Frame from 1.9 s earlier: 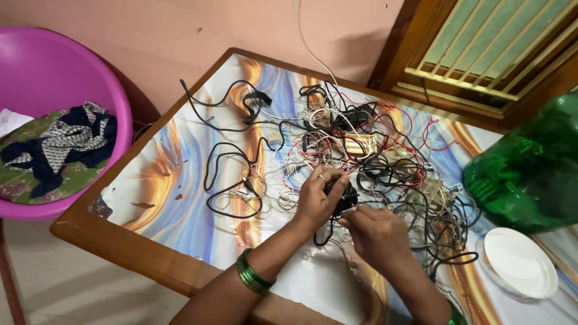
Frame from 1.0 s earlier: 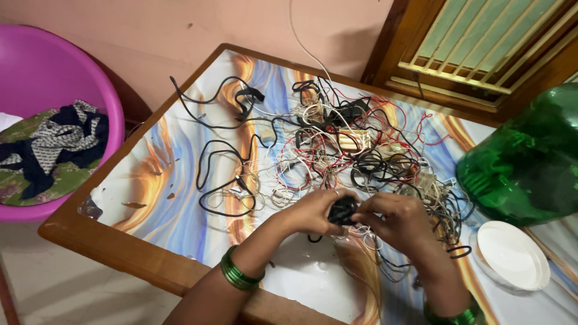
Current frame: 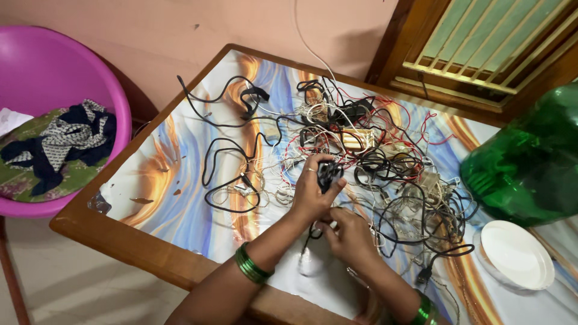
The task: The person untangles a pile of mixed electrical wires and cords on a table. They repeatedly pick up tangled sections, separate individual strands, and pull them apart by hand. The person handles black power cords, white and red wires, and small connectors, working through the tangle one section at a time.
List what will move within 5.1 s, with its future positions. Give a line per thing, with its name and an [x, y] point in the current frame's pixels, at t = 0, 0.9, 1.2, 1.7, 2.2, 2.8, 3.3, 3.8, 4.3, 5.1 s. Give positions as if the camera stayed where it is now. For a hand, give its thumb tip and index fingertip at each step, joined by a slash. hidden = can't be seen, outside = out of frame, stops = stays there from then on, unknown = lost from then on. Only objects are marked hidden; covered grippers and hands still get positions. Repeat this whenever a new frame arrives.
black cord wound into a ball: [327, 175] [355, 205] [344, 190] [334, 182] [340, 195] [343, 204] [341, 196] [339, 184] [322, 171] [332, 177]
left hand: [345, 180]/[330, 159] [359, 217]/[366, 197] [354, 198]/[349, 161] [347, 187]/[339, 163] [349, 209]/[349, 187] [350, 219]/[353, 199] [342, 196]/[347, 160] [332, 173]/[334, 159] [332, 172]/[326, 158] [341, 196]/[331, 161]
right hand: [323, 226]/[320, 219] [393, 198]/[380, 184] [367, 198]/[362, 184] [330, 228]/[328, 225] [371, 199]/[368, 195] [376, 187]/[378, 181] [362, 194]/[356, 180] [355, 204]/[353, 194] [356, 208]/[346, 186] [349, 215]/[341, 207]

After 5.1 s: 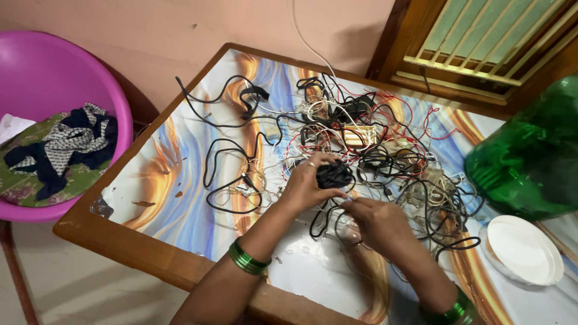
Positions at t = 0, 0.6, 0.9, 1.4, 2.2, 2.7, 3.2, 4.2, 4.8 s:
black cord wound into a ball: [334, 175] [353, 206] [360, 206] [341, 166] [293, 136] [330, 163] [355, 198] [343, 199] [322, 150]
left hand: [344, 194]/[333, 159] [349, 214]/[359, 191] [351, 207]/[362, 187] [326, 161]/[331, 148] [285, 133]/[282, 123] [331, 165]/[329, 146] [344, 194]/[355, 176] [343, 205]/[353, 184] [320, 152]/[315, 135]
right hand: [353, 214]/[344, 206] [392, 187]/[383, 184] [382, 185]/[377, 176] [348, 191]/[352, 194] [335, 209]/[335, 206] [349, 206]/[353, 207] [379, 182]/[380, 179] [369, 196]/[369, 194] [353, 206]/[344, 197]

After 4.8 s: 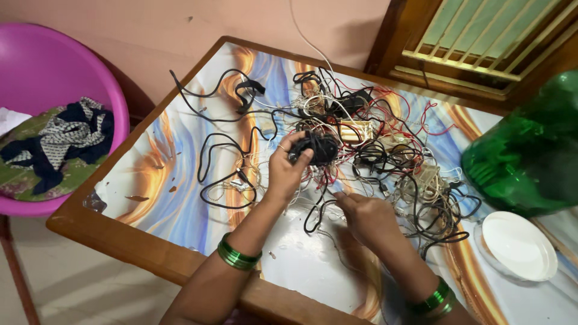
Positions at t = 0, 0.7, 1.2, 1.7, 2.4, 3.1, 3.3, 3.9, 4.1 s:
black cord wound into a ball: [315, 148] [346, 182] [359, 173] [534, 121] hidden hidden hidden hidden hidden
long black cord: [224, 172] [224, 172] [224, 172] [224, 172] [224, 172] [224, 172] [224, 172] [352, 211] [358, 215]
left hand: [313, 150]/[308, 132] [331, 179]/[339, 162] [351, 187]/[354, 166] [365, 226]/[378, 189] [361, 236]/[369, 203] [317, 189]/[327, 185] [317, 183]/[333, 174] [354, 190]/[355, 180] [345, 178]/[340, 173]
right hand: [345, 204]/[337, 194] [365, 188]/[362, 184] [367, 184]/[352, 172] [502, 133]/[571, 101] outside [400, 232]/[393, 211] [406, 175]/[410, 170] [367, 221]/[366, 214] [423, 215]/[413, 206]

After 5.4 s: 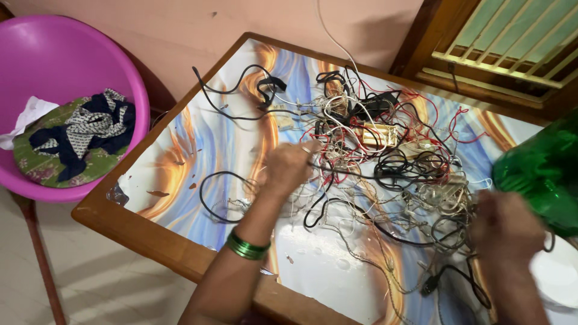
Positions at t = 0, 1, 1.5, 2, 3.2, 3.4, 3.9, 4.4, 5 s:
long black cord: [361, 175] [381, 222] [388, 176] [378, 177] [390, 228] [388, 228] [361, 217] [372, 217] [379, 231]
left hand: [312, 150]/[316, 145] [378, 206]/[383, 201] [327, 157]/[326, 147] [283, 150]/[278, 140] [390, 219]/[392, 232] [389, 234]/[382, 247] [346, 168]/[371, 179] [380, 207]/[365, 207] [385, 245]/[367, 265]
right hand: [484, 198]/[485, 201] [364, 238]/[379, 200] [557, 204]/[540, 214] outside [400, 228]/[414, 198] [398, 229]/[390, 212] [368, 240]/[364, 226] [399, 227]/[403, 218] [390, 234]/[386, 221]

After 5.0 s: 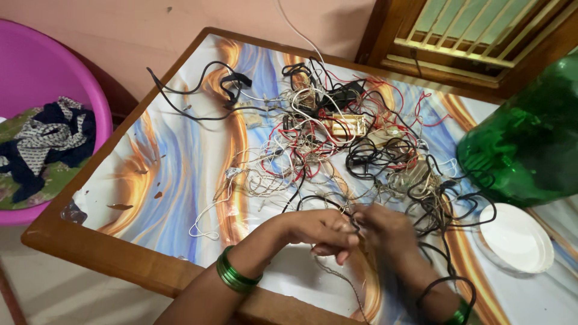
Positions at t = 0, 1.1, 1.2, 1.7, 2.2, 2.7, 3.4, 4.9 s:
long black cord: [354, 222] [359, 228] [354, 229] [319, 175] [345, 218] [322, 182] [348, 228] [354, 226]
left hand: [355, 238]/[340, 260] [366, 252]/[342, 248] [357, 247]/[351, 254] [321, 165]/[339, 156] [352, 242]/[327, 229] [308, 163]/[344, 176] [356, 249]/[333, 242] [357, 233]/[355, 254]
right hand: [362, 225]/[357, 213] [415, 198]/[397, 189] [399, 210]/[381, 196] [351, 239]/[337, 217] [371, 219]/[369, 213] [352, 225]/[348, 205] [380, 209]/[370, 204] [388, 206]/[382, 193]

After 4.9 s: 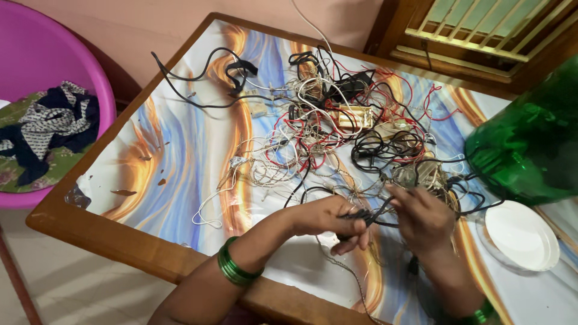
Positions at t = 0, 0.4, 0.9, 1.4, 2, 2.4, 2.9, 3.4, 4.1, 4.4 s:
long black cord: [359, 219] [342, 176] [340, 173] [357, 216] [357, 207] [358, 213] [361, 212] [365, 229] [326, 167] [305, 150]
left hand: [362, 226]/[359, 247] [323, 173]/[360, 154] [366, 224]/[356, 172] [363, 243]/[351, 228] [362, 223]/[360, 228] [364, 234]/[364, 229] [367, 224]/[363, 233] [375, 235]/[355, 243] [322, 161]/[327, 169] [310, 148]/[312, 137]
right hand: [393, 200]/[389, 186] [355, 216]/[356, 193] [368, 232]/[353, 214] [382, 212]/[378, 202] [370, 217]/[361, 199] [384, 216]/[371, 201] [378, 216]/[370, 196] [398, 201]/[400, 199] [363, 212]/[358, 190] [350, 233]/[346, 208]

